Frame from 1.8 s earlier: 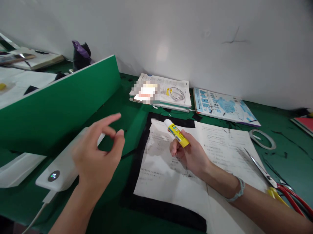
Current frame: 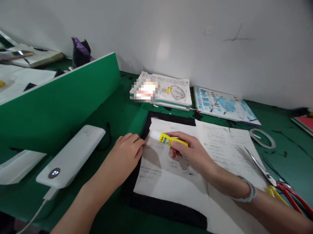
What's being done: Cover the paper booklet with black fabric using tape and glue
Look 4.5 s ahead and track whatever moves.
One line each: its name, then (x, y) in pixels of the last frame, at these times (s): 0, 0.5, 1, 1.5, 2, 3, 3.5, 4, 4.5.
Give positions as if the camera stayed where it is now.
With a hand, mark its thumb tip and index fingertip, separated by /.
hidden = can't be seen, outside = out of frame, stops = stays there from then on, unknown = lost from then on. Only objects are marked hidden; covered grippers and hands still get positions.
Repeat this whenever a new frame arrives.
yellow glue stick: (167, 140) (161, 140) (159, 140) (158, 144) (157, 145) (157, 147) (157, 148) (156, 148) (155, 150)
left hand: (142, 146)/(146, 146) (141, 145)/(143, 147) (141, 145)/(144, 147) (139, 141)/(144, 135) (134, 143)/(143, 134) (131, 143)/(146, 130) (145, 148)/(147, 132) (140, 148)/(147, 133) (143, 149)/(146, 131)
right hand: (171, 140)/(164, 134) (167, 143)/(155, 138) (159, 145)/(153, 134) (157, 148)/(152, 137) (158, 149)/(152, 138) (160, 152)/(151, 141) (159, 153)/(150, 142) (160, 153)/(150, 143) (160, 155)/(150, 145)

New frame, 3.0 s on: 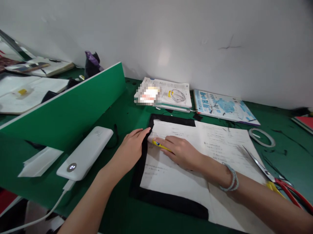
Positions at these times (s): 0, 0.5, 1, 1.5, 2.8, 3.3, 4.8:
left hand: (136, 141)/(150, 130) (150, 146)/(151, 132) (145, 146)/(151, 133) (147, 147)/(150, 131) (125, 130)/(132, 121) (138, 131)/(134, 111) (129, 125)/(136, 136)

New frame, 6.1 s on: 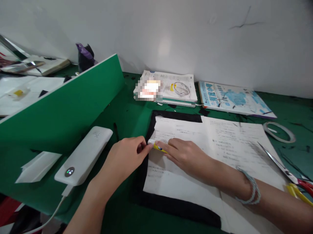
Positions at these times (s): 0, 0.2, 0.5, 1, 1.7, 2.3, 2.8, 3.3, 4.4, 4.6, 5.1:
yellow glue stick: (160, 148) (159, 147) (159, 148) (159, 148) (158, 152) (158, 158) (160, 167) (165, 212) (154, 202) (167, 147) (174, 126)
open paper booklet with black fabric cover: (206, 174) (206, 174) (206, 174) (206, 174) (206, 174) (206, 174) (206, 174) (215, 171) (208, 170) (204, 172) (204, 172)
left hand: (150, 144)/(143, 152) (148, 148)/(144, 155) (145, 149)/(143, 155) (145, 148)/(142, 154) (143, 143)/(142, 149) (143, 145)/(144, 150) (143, 144)/(143, 150) (147, 141)/(146, 141) (156, 123)/(153, 114) (154, 120)/(147, 109) (149, 121)/(149, 115)
right hand: (169, 153)/(157, 144) (170, 152)/(157, 144) (170, 152)/(157, 144) (171, 153)/(156, 144) (173, 156)/(156, 150) (173, 161)/(155, 155) (172, 169)/(155, 164) (178, 223)/(154, 213) (162, 212)/(144, 194) (172, 156)/(162, 138) (174, 129)/(170, 121)

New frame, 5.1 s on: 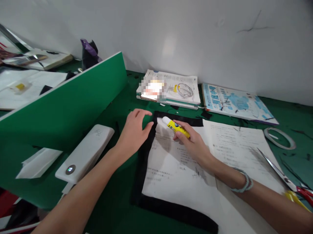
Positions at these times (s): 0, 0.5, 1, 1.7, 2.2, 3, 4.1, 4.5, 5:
yellow glue stick: (177, 127) (182, 122) (190, 142) (183, 146) (188, 141) (198, 140) (197, 141) (197, 140) (192, 138)
left hand: (151, 122)/(152, 116) (156, 135)/(150, 137) (152, 132)/(149, 131) (154, 143)/(152, 119) (154, 140)/(152, 123) (149, 130)/(150, 134) (151, 152)/(149, 153) (151, 159)/(161, 152) (149, 147)/(150, 145)
right hand: (176, 131)/(173, 122) (182, 126)/(177, 119) (186, 151)/(180, 149) (182, 151)/(170, 145) (188, 144)/(176, 144) (198, 143)/(183, 143) (197, 144)/(182, 145) (197, 144)/(182, 145) (189, 146)/(183, 147)

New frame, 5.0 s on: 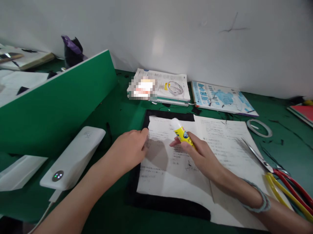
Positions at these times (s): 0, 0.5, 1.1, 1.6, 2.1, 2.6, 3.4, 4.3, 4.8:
yellow glue stick: (182, 134) (161, 143) (156, 137) (154, 140) (153, 147) (153, 154) (181, 138) (254, 149) (232, 147)
left hand: (141, 145)/(143, 144) (139, 143)/(137, 144) (138, 143)/(137, 143) (141, 135)/(140, 136) (138, 130)/(144, 127) (140, 131)/(145, 128) (141, 124)/(146, 120) (137, 134)/(144, 120) (156, 110)/(158, 101)
right hand: (180, 141)/(175, 143) (166, 149)/(160, 140) (163, 141)/(158, 135) (169, 144)/(155, 141) (168, 149)/(152, 148) (169, 158)/(153, 158) (182, 139)/(176, 130) (263, 148)/(243, 135) (239, 144)/(222, 137)

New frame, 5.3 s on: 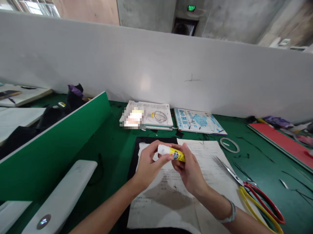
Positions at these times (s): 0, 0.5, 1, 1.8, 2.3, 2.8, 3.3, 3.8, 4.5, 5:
yellow glue stick: (172, 153) (171, 155) (179, 143) (152, 148) (148, 147) (146, 146) (147, 146) (148, 147) (174, 136) (205, 140)
left hand: (172, 154)/(169, 150) (164, 161)/(163, 141) (144, 142)/(147, 136) (140, 142)/(145, 134) (139, 142)/(143, 138) (137, 146)/(146, 133) (138, 145)/(145, 133) (138, 146)/(145, 134) (139, 145)/(147, 134) (141, 147)/(147, 135)
right hand: (183, 143)/(169, 147) (176, 144)/(177, 162) (176, 145)/(174, 145) (154, 151)/(156, 148) (152, 150)/(153, 148) (152, 151)/(150, 144) (154, 151)/(150, 143) (153, 151)/(153, 147) (173, 139)/(175, 133) (202, 143)/(203, 136)

